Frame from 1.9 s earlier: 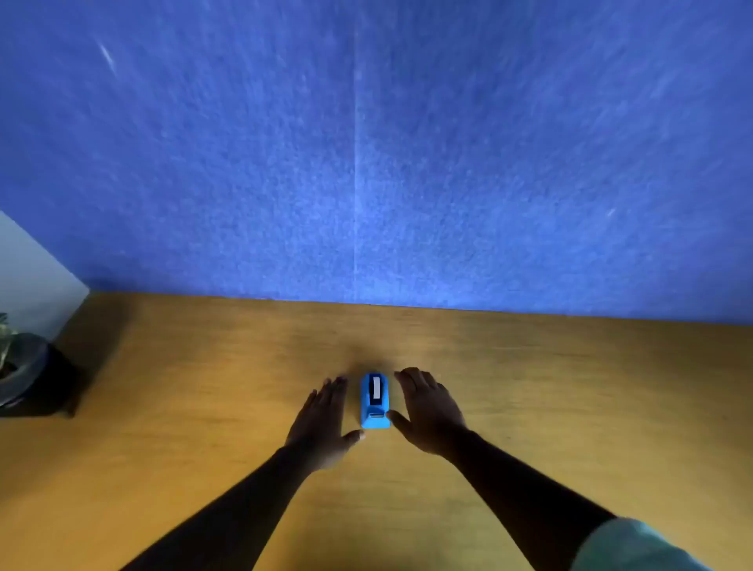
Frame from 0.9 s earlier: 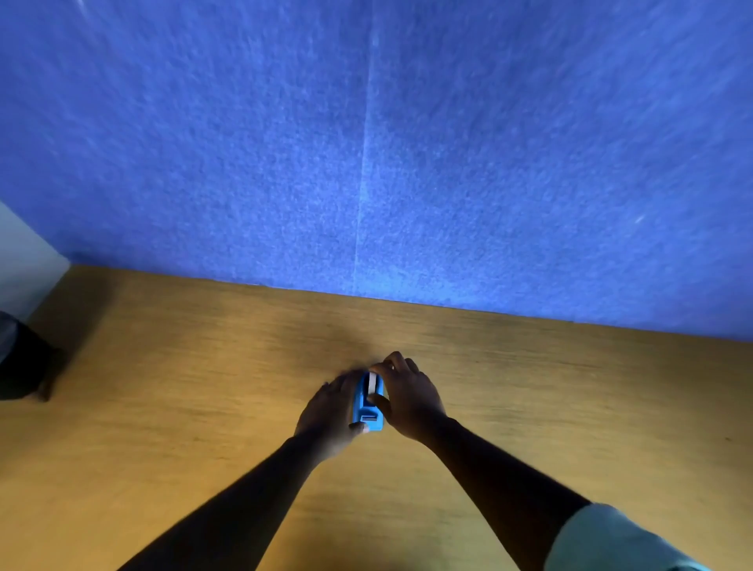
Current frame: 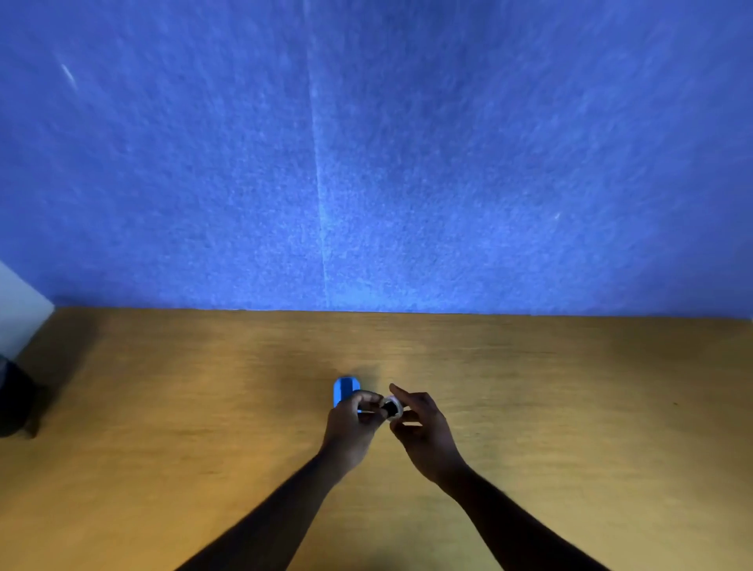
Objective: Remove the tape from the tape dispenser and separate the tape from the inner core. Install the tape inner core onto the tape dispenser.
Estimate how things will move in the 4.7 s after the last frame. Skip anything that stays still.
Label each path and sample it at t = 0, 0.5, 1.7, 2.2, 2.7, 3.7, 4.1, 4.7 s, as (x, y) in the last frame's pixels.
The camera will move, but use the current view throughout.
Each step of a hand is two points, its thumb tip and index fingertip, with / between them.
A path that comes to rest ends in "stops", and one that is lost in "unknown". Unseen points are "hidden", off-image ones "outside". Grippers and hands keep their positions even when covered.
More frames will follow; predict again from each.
thin clear tape roll: (392, 409) (404, 413) (406, 438) (399, 481) stops
thicker whitish tape roll: (442, 443) (442, 443) (442, 443) (442, 443) (442, 443) (437, 433) (435, 408) (433, 401)
small black tape core: (391, 410) (401, 412) (417, 350) (417, 350) (417, 350) (417, 350) (418, 349) (413, 365)
left hand: (387, 411)/(382, 400) (400, 412)/(396, 404) (398, 438)/(396, 434) (394, 480)/(390, 476) (388, 488)/(388, 487) (404, 385)/(404, 373) (418, 353)/(424, 331) (411, 364)/(418, 353)
right hand: (398, 424)/(395, 387) (409, 421)/(409, 406) (412, 442)/(417, 436) (416, 483)/(414, 486) (414, 485)/(410, 490) (428, 437)/(429, 412) (425, 411)/(431, 388) (422, 405)/(431, 382)

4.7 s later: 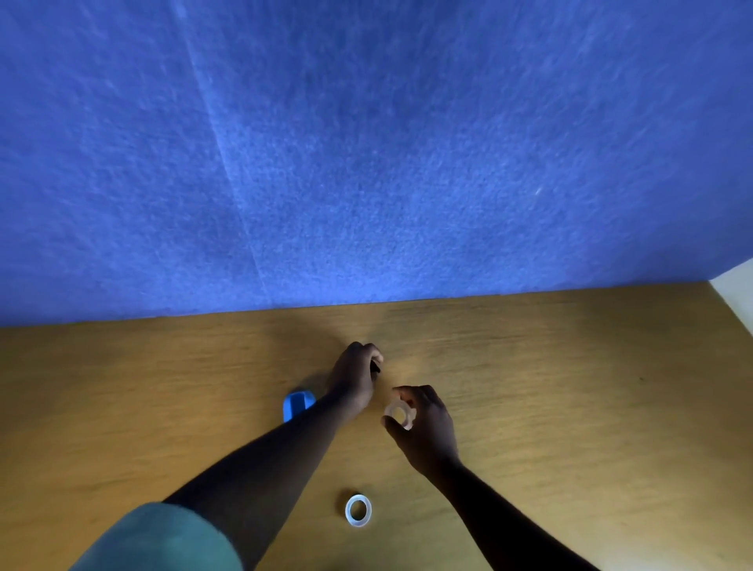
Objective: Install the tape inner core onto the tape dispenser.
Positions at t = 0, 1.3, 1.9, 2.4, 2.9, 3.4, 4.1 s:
thicker whitish tape roll: (399, 413) (348, 458) (342, 463) (346, 468) (343, 454) (340, 448) (323, 443)
small black tape core: (375, 369) (335, 441) (349, 452) (353, 454) (351, 443) (332, 437) (329, 439)
left hand: (372, 370)/(380, 357) (333, 451)/(337, 438) (336, 468)/(337, 446) (339, 473)/(341, 448) (352, 471)/(350, 440) (346, 476)/(333, 427) (318, 454)/(314, 432)
right hand: (386, 420)/(396, 391) (334, 481)/(359, 423) (331, 486)/(354, 424) (337, 491)/(358, 424) (345, 482)/(358, 420) (363, 467)/(353, 428) (323, 459)/(323, 430)

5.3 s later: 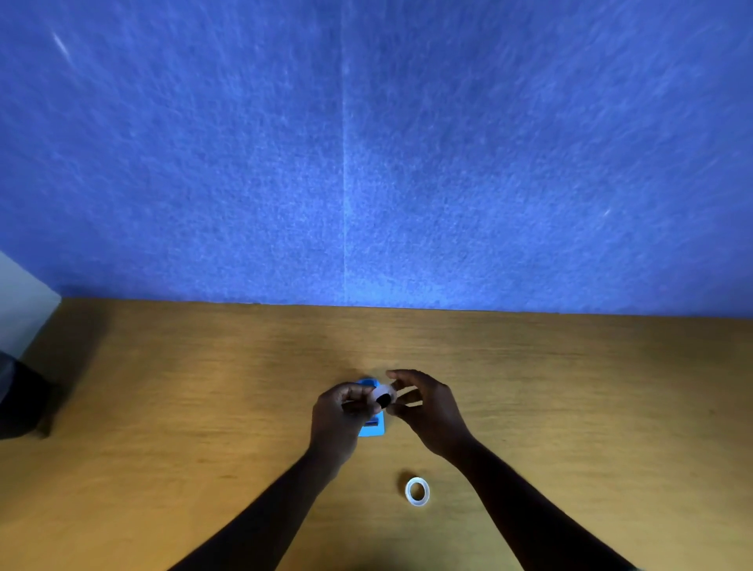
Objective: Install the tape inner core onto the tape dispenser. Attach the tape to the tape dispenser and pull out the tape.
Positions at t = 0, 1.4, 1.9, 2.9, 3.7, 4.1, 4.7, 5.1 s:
blue tape dispenser: (372, 412) (372, 412) (372, 412) (358, 403) (360, 403) (358, 416) (346, 471) (342, 475)
thicker whitish tape roll: (382, 396) (368, 393) (367, 394) (367, 394) (370, 396) (365, 412) (358, 461) (361, 460)
small black tape core: (385, 400) hidden hidden hidden hidden (368, 418) (358, 467) hidden
left hand: (380, 407)/(376, 397) (370, 402)/(362, 368) (368, 408)/(354, 375) (368, 406)/(365, 371) (384, 427)/(361, 383) (365, 439)/(354, 395) (349, 484)/(351, 456) (350, 459)/(349, 461)
right hand: (388, 409)/(389, 376) (367, 406)/(366, 374) (364, 410)/(370, 367) (367, 391)/(366, 375) (387, 414)/(359, 377) (369, 433)/(371, 394) (355, 486)/(364, 440) (378, 480)/(384, 474)

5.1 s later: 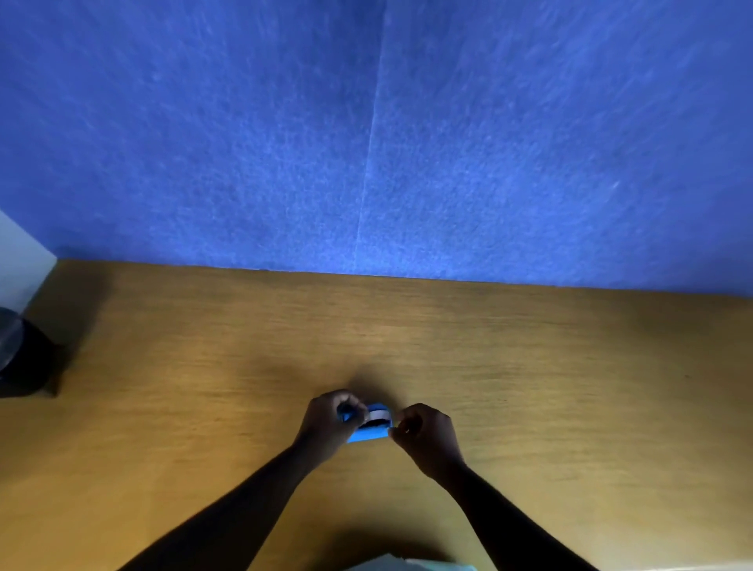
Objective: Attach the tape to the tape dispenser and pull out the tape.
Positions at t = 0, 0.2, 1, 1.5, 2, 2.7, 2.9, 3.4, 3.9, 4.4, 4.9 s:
right hand: (392, 435)/(397, 429) (399, 433)/(394, 434) (394, 416)/(392, 425) (389, 417)/(393, 424) (402, 412)/(395, 423) (384, 417)/(390, 421) (385, 416)/(390, 419) (390, 415)/(391, 422) (397, 416)/(391, 424) (402, 412)/(395, 424) (406, 412)/(401, 423)

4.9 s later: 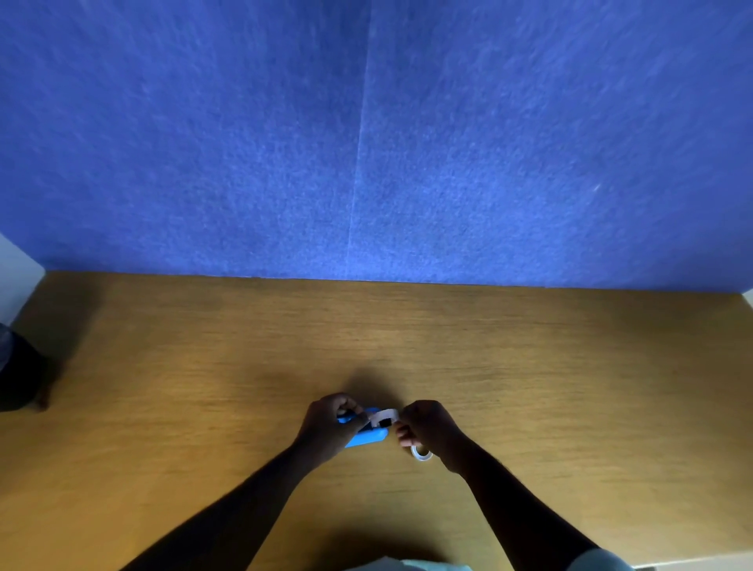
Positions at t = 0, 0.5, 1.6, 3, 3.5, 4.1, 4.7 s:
thicker whitish tape roll: (385, 418) (372, 420) (372, 420) (376, 420) (376, 419) (375, 420) (367, 422)
left hand: (370, 416)/(361, 418) (367, 429)/(362, 416) (367, 418)/(358, 421) (373, 418)/(361, 412) (371, 418)/(362, 412) (371, 419)/(362, 412) (348, 412)/(359, 406)
right hand: (401, 416)/(396, 426) (391, 413)/(385, 422) (397, 415)/(391, 426) (392, 420)/(390, 423) (396, 424)/(393, 411) (394, 421)/(390, 417) (415, 422)/(403, 422)

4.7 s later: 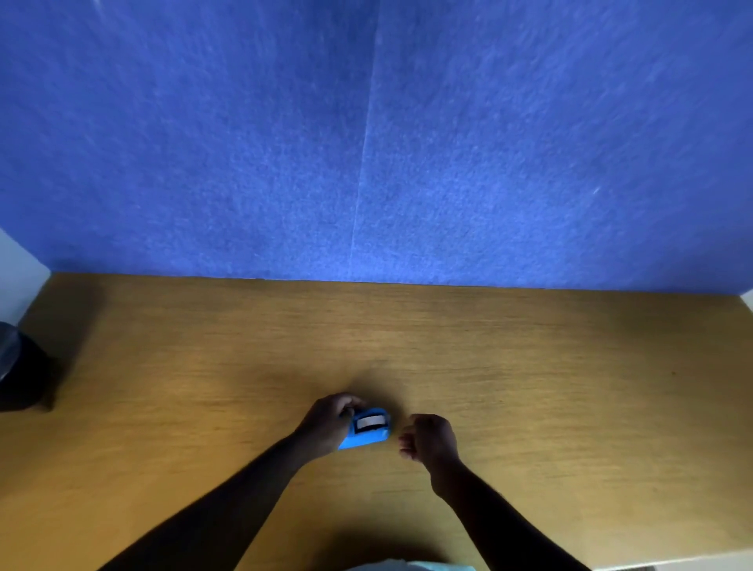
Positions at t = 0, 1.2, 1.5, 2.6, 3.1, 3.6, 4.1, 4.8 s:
blue tape dispenser: (365, 430) (374, 400) stops
thicker whitish tape roll: (371, 421) (375, 386) stops
left hand: (352, 412)/(363, 406) (363, 394)/(361, 384) (375, 390)/(367, 365) (376, 398)/(378, 372) (375, 401)/(373, 369) (368, 403)/(369, 368) stops
right hand: (418, 422)/(406, 422) (389, 390)/(372, 386) (392, 384)/(380, 384) (377, 380)/(372, 397) (375, 396)/(370, 402) (376, 403)/(370, 411) (377, 421)/(374, 431) (375, 418)/(370, 427)

